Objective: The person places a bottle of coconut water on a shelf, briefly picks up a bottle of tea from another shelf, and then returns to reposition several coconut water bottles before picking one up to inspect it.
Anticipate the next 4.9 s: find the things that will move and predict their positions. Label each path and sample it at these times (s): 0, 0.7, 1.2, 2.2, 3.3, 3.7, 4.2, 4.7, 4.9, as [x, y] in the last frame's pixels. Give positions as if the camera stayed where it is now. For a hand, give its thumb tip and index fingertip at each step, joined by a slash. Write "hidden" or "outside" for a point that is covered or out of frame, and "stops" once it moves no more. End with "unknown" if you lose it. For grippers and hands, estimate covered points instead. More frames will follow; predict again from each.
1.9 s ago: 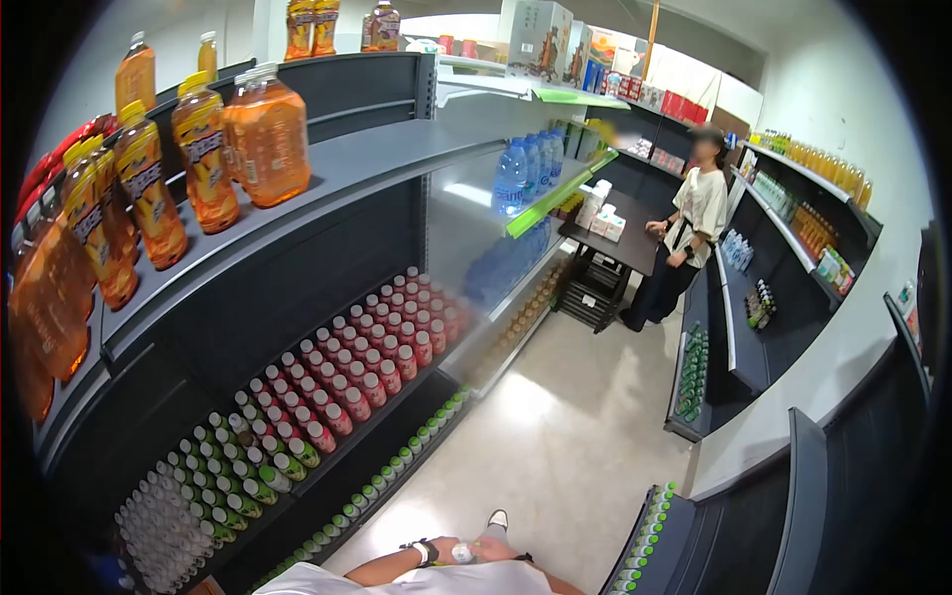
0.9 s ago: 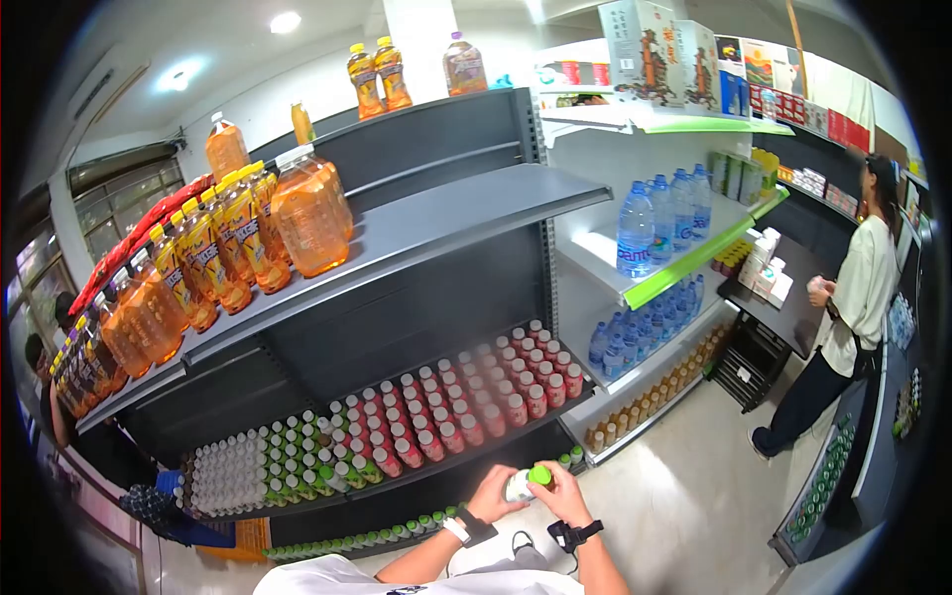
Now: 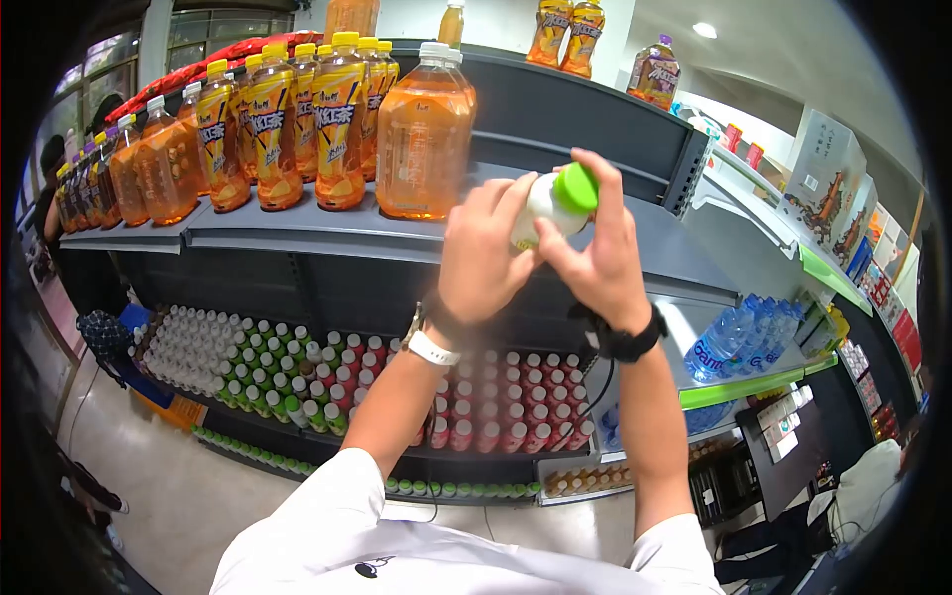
white coconut water bottle with green cap: [552, 207] [515, 150] [496, 140] [507, 138] [498, 137] [498, 137] [498, 137] hidden hidden
left hand: [540, 241]/[533, 180] [534, 221]/[518, 188] [535, 220]/[523, 193] [529, 220]/[512, 211] [492, 348]/[491, 323] outside outside outside outside
right hand: [549, 222]/[578, 159] [507, 141]/[514, 119] [493, 131]/[504, 108] [496, 145]/[499, 97] [570, 424]/[570, 414] outside [485, 561]/[486, 565] outside outside

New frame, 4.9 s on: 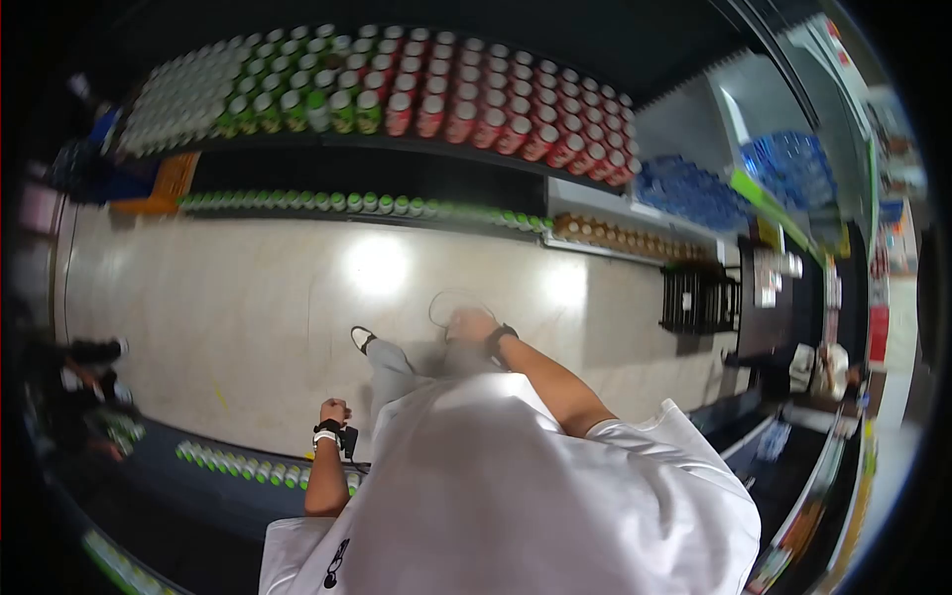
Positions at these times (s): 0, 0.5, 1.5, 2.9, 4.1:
left hand: [341, 399]/[344, 401] [382, 289]/[385, 289] [594, 208]/[590, 202] [639, 164]/[634, 151] [634, 163]/[630, 151]
right hand: [453, 328]/[454, 327] [531, 316]/[528, 316] [611, 259]/[612, 257] [635, 168]/[640, 157] [638, 169]/[641, 154]

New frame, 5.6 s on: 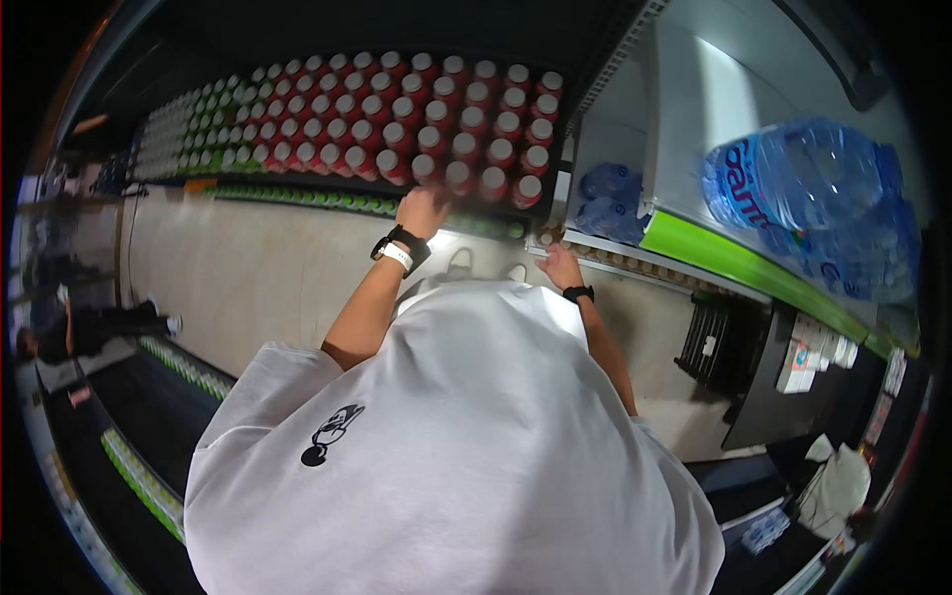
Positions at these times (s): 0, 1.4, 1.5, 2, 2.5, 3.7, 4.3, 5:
left hand: [446, 210]/[445, 199] [335, 403]/[341, 403] [356, 418]/[362, 418] [319, 396]/[326, 399] [228, 375]/[232, 376] [211, 356]/[216, 359] [148, 333]/[151, 333] [133, 326]/[138, 330]
right hand: [536, 264]/[546, 253] [369, 268]/[373, 267] [346, 277]/[350, 277] [268, 275]/[270, 278] [254, 278]/[258, 279] [170, 271]/[175, 268] [154, 260]/[157, 257] [127, 274]/[128, 273]

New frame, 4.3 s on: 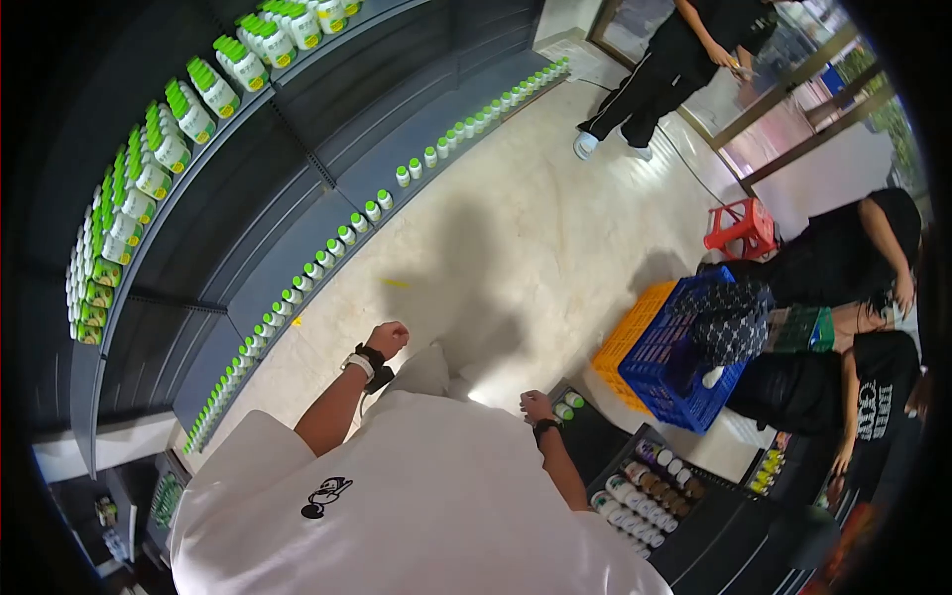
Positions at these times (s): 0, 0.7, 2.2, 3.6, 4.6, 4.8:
left hand: [406, 338]/[404, 340] [456, 278]/[443, 283] [455, 150]/[456, 152] [454, 213]/[452, 216] stops
right hand: [521, 395]/[521, 396] [569, 294]/[569, 295] [421, 165]/[422, 164] [398, 182]/[394, 180] [398, 185]/[390, 180] [402, 172]/[391, 165]

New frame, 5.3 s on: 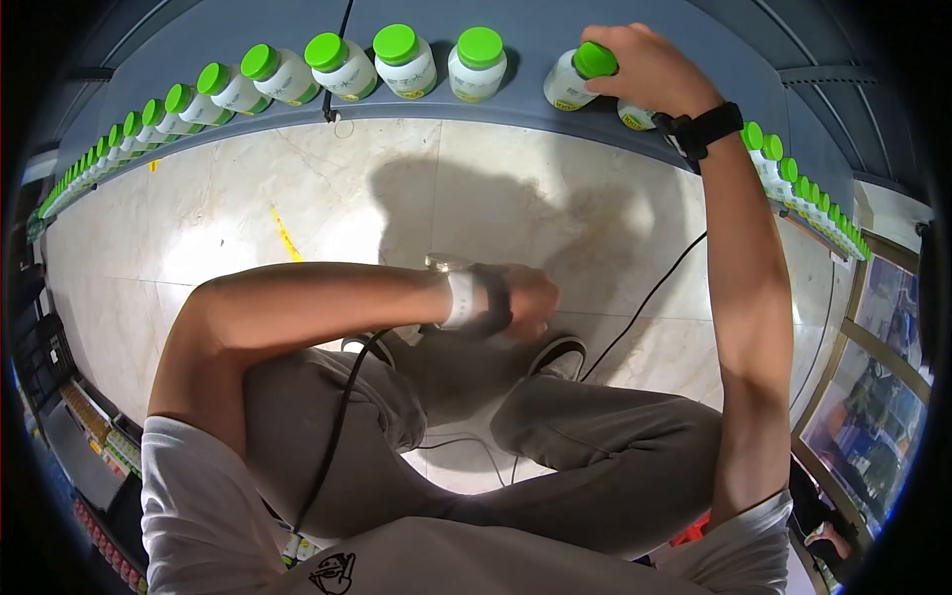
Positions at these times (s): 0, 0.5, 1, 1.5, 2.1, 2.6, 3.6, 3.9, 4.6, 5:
white coconut water bottle with green cap: [577, 77] [556, 75] stops
white coconut water bottle with green cap: [637, 113] [637, 113] [637, 113] [637, 113] [637, 113] [616, 99] stops
white coconut water bottle with green cap: [689, 129] [689, 129] [689, 129] [689, 129] [689, 129] [689, 129] [689, 129] [696, 121] [672, 113] [669, 113]
left hand: [533, 323]/[518, 320] [533, 321]/[522, 318] [529, 337]/[514, 335] [517, 338]/[506, 336] [520, 330]/[515, 317] [524, 329]/[516, 320] [523, 330]/[514, 316] [513, 340]/[506, 325] [516, 334]/[508, 321] [517, 332]/[510, 319]
right hand: [597, 76]/[593, 47] [566, 80]/[566, 52] [563, 78]/[565, 52] [561, 82]/[560, 56] [687, 100]/[684, 53] [652, 112]/[647, 82] [740, 124]/[740, 88] [727, 143]/[726, 114] [710, 129]/[716, 118] [706, 123]/[717, 113]

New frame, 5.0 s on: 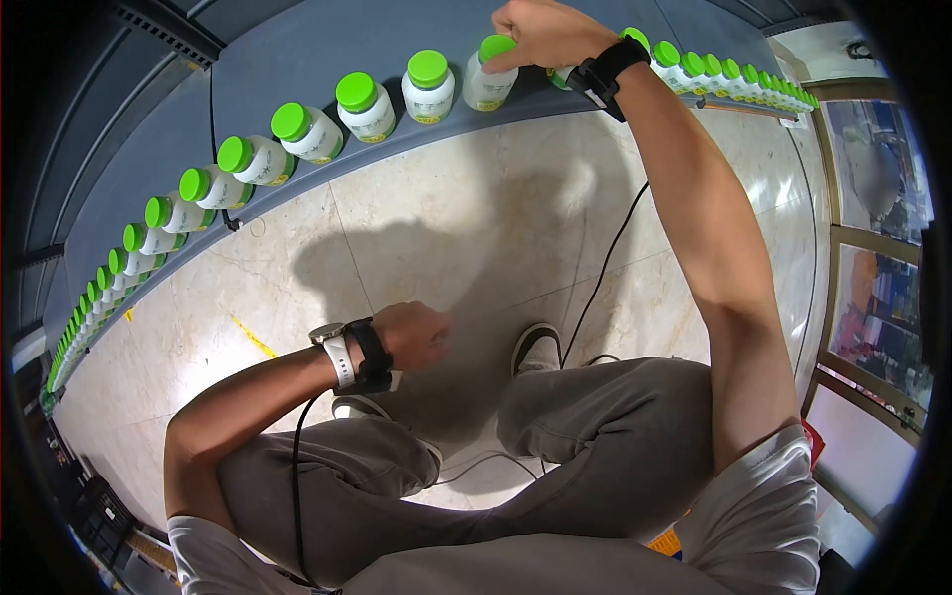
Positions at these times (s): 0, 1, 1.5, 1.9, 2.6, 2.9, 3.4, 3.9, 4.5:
white coconut water bottle with green cap: [559, 77] [559, 77] [559, 77] [577, 60] [562, 65] [555, 67] stops
right hand: [502, 61]/[519, 44] [502, 62]/[502, 45] [504, 64]/[506, 46] [601, 54]/[588, 19] [577, 58]/[572, 32] [578, 63]/[563, 40] [574, 63]/[562, 44] stops

